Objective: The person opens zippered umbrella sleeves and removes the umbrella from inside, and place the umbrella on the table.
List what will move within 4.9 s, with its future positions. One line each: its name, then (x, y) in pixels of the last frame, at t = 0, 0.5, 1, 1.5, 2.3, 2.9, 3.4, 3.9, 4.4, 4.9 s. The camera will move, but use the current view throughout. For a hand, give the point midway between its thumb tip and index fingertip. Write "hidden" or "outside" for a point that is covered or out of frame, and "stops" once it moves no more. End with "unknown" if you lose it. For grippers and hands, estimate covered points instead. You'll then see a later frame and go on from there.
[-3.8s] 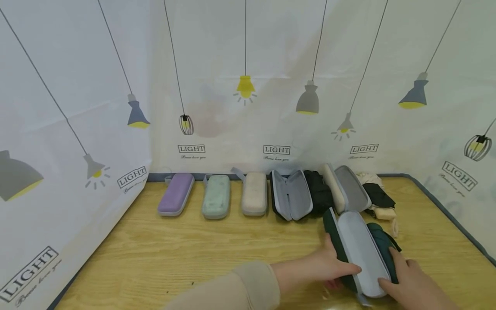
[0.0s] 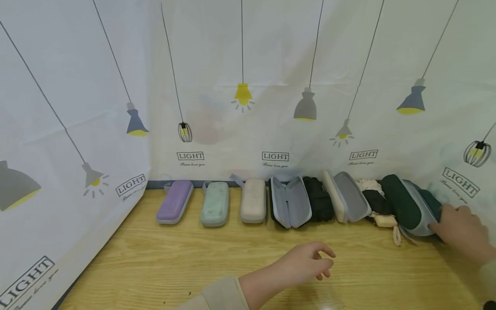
dark green zippered case: (407, 205) (407, 205) (407, 206) (402, 192) (409, 206) stops
dark green folded umbrella: (432, 205) (426, 199) (427, 200) (440, 221) stops
cream zippered case: (253, 201) (253, 201) (253, 201) (253, 201) (255, 199) (255, 202) (256, 214) (255, 233) (253, 253) (251, 260)
left hand: (331, 254) (331, 253) (324, 249) (285, 237) (262, 200) (265, 201) (265, 215) (262, 235) (257, 259) (249, 262)
right hand: (429, 221) (424, 212) (422, 210) (387, 207) (315, 240) (297, 244) (292, 245) (292, 249) (278, 248) (268, 254)

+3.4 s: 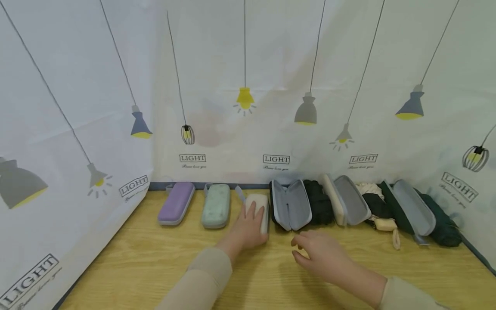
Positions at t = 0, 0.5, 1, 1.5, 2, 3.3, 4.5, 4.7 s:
cream zippered case: (257, 216) (255, 234) (253, 254) (251, 260) (253, 259) (260, 264) (250, 260) (243, 256)
left hand: (266, 217) (262, 236) (257, 260) (249, 263) (240, 253) (243, 250) (234, 255) (229, 253)
right hand: (291, 246) (292, 251) (278, 249) (268, 256) (269, 269) unknown

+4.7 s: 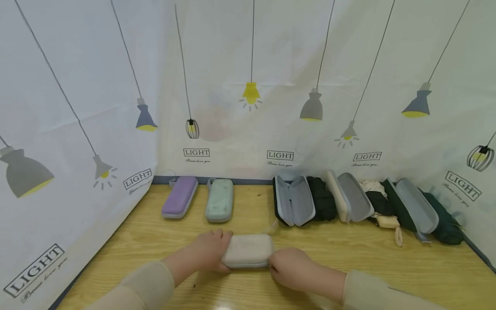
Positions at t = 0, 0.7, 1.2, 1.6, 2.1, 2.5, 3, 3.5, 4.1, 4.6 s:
cream zippered case: (247, 251) (247, 242) (251, 242) (249, 246) (248, 246) (251, 247) (253, 243) (263, 251) (267, 257) (265, 252)
left hand: (232, 247) (235, 241) (251, 248) (251, 254) (244, 252) (248, 251) (255, 248) (261, 249) (254, 247) (251, 244)
right hand: (274, 265) (254, 259) (262, 255) (268, 250) (270, 248) (272, 250) (272, 269) (293, 264) (302, 250) (301, 255)

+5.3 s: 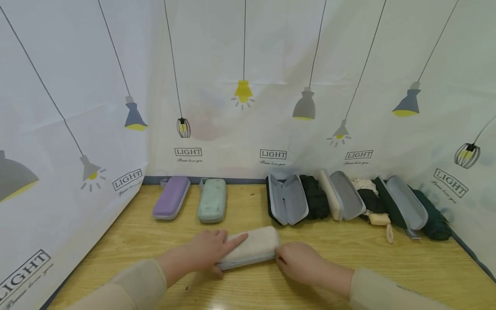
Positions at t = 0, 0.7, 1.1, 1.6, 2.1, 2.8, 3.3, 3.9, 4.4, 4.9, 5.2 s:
cream zippered case: (248, 248) (245, 249) (247, 243) (250, 238) (248, 234) (249, 235) (246, 238) (250, 234) (258, 231) stops
left hand: (238, 251) (242, 262) (249, 255) (243, 243) (238, 237) (233, 244) stops
right hand: (279, 258) (270, 249) (261, 260) (256, 245) (245, 228) (231, 236) (234, 238) (237, 236) (240, 237) (241, 231) (242, 230)

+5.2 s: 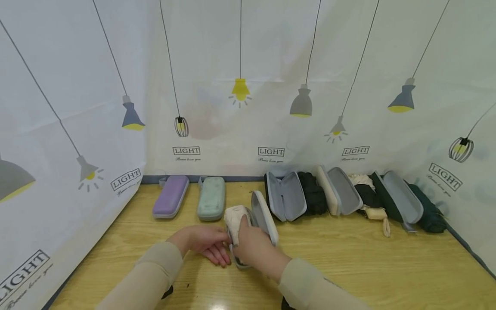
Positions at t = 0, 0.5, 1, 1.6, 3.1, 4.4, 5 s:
cream zippered case: (256, 228) (250, 235) (246, 233) (242, 230) (239, 218) (215, 210) (219, 199)
cream folded umbrella: (238, 227) (232, 215) (267, 198) (276, 222) (268, 241) (241, 219) (244, 202)
mint green zippered case: (212, 198) (212, 198) (212, 198) (212, 198) (212, 198) (191, 196) (188, 196)
left hand: (233, 241) (234, 238) (229, 235) (223, 223) (232, 195) (207, 198) (210, 182)
right hand: (242, 227) (238, 212) (269, 196) (277, 217) (265, 246) (240, 230) (244, 219)

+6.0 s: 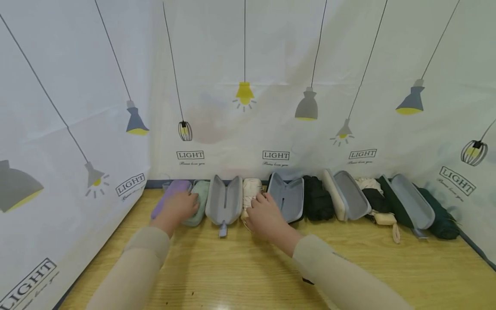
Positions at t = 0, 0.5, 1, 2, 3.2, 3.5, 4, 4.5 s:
mint green zippered case: (196, 203) (197, 206) (195, 218) (189, 238) (225, 259) (258, 260) (290, 263) (300, 265)
left hand: (201, 196) (202, 204) (200, 216) (188, 244) (214, 253) (243, 253) (272, 252) (282, 251)
right hand: (251, 217) (253, 243) (255, 262) (264, 256) (287, 269) (297, 269) (315, 248) (323, 249)

